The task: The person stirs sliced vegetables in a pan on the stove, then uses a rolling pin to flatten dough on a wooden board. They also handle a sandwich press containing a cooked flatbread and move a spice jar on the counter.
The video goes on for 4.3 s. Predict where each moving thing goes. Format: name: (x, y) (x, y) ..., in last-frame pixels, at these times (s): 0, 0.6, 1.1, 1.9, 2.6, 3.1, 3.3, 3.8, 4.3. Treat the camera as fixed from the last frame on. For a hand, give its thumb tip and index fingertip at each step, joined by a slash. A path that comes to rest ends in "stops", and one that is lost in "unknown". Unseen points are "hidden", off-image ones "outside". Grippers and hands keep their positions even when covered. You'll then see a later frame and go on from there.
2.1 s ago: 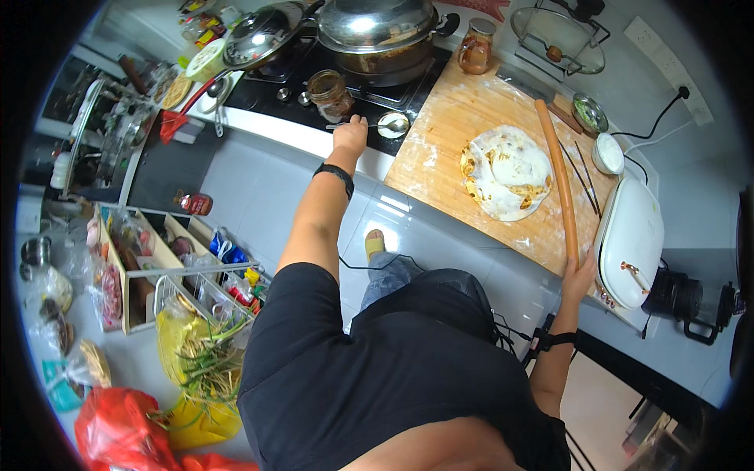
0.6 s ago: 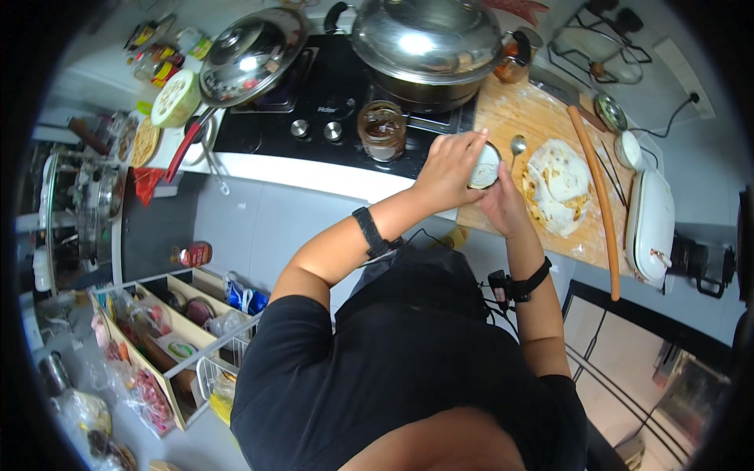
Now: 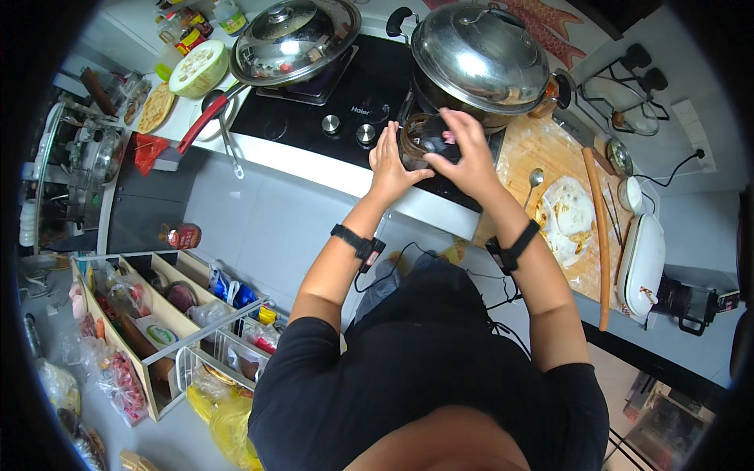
glass jar of brown sauce: (416, 144) (424, 159) (450, 182) (202, 274) (157, 34) (208, 28) (219, 32) (228, 29) (207, 26)
black jar lid with white inside: (438, 138) (441, 147) (466, 150) (191, 241) (164, 19) (212, 14) (221, 18) (227, 17) (203, 18)
left hand: (429, 174)/(392, 122) (441, 186)/(422, 133) (470, 204)/(444, 130) (235, 270)/(190, 212) (109, 207)/(95, 199) (130, 174)/(128, 166) (134, 168)/(133, 160) (138, 169)/(137, 160) (148, 155)/(151, 144)
right hand: (431, 158)/(445, 113) (440, 175)/(423, 129) (452, 184)/(440, 131) (188, 280)/(156, 238) (143, 41)/(163, 8) (204, 26)/(213, 3) (214, 30)/(222, 9) (224, 28)/(229, 9) (159, 64)/(166, 47)

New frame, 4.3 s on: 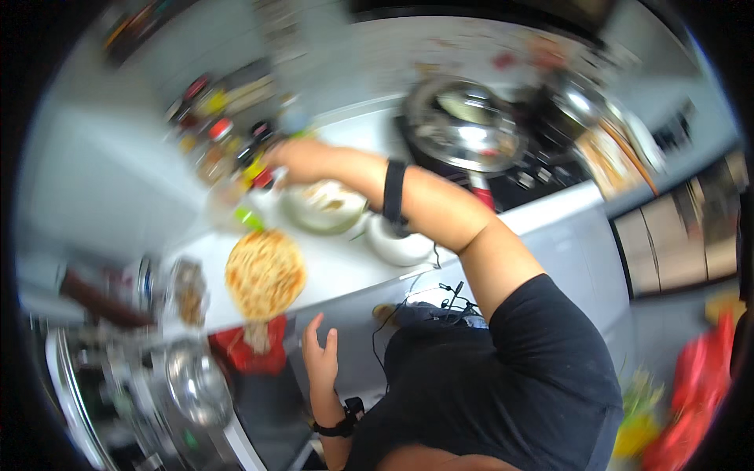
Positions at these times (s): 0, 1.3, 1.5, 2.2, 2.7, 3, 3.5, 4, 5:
glass oil pitcher with steel lid: (565, 94) (565, 94) (565, 94) (565, 94) (560, 95) (569, 101) (578, 103) (622, 127) (599, 317)
left hand: (333, 331)/(321, 317) (605, 214)/(602, 205) (615, 192)/(612, 185) (566, 109)/(550, 104) (552, 102)/(553, 109) (562, 111)/(563, 118) (572, 114)/(573, 121) (620, 145)/(621, 154) (565, 367)/(560, 363)
right hand: (279, 195)/(268, 169) (638, 173)/(633, 172) (640, 157)/(636, 160) (598, 113)/(595, 116) (589, 106)/(584, 111) (590, 111)/(587, 114) (589, 113)/(585, 110) (621, 133)/(616, 131) (568, 267)/(556, 265)

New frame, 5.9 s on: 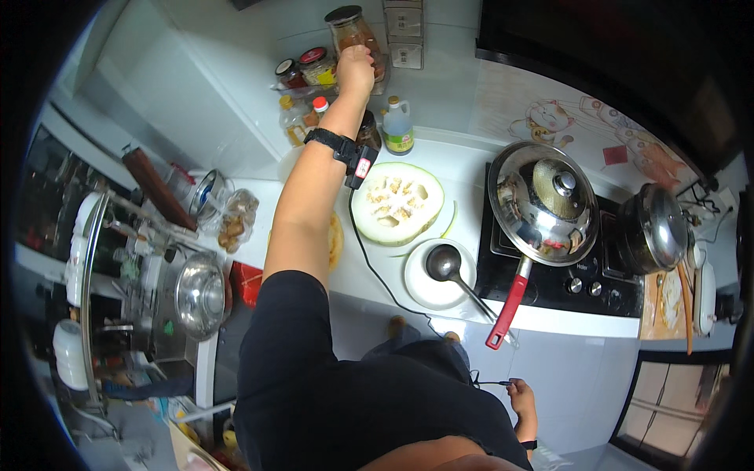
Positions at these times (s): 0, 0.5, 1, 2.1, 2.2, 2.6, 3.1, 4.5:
small white bowl: (694, 255) (694, 255) (694, 255) (694, 255) (694, 255) (694, 255) (694, 255) (649, 292)
left hand: (360, 46)/(367, 51) (371, 52)/(372, 53) (368, 54)/(369, 55) (640, 351)/(649, 339) (650, 349)/(656, 340) (670, 324)/(672, 319) (662, 325)/(658, 321) (674, 298)/(656, 288)
right hand: (510, 384)/(510, 382) (493, 400)/(497, 399) (488, 400)/(492, 400) (629, 384)/(630, 376) (641, 378)/(642, 371) (679, 342)/(678, 340) (685, 264)/(680, 268) (676, 249)/(674, 246)

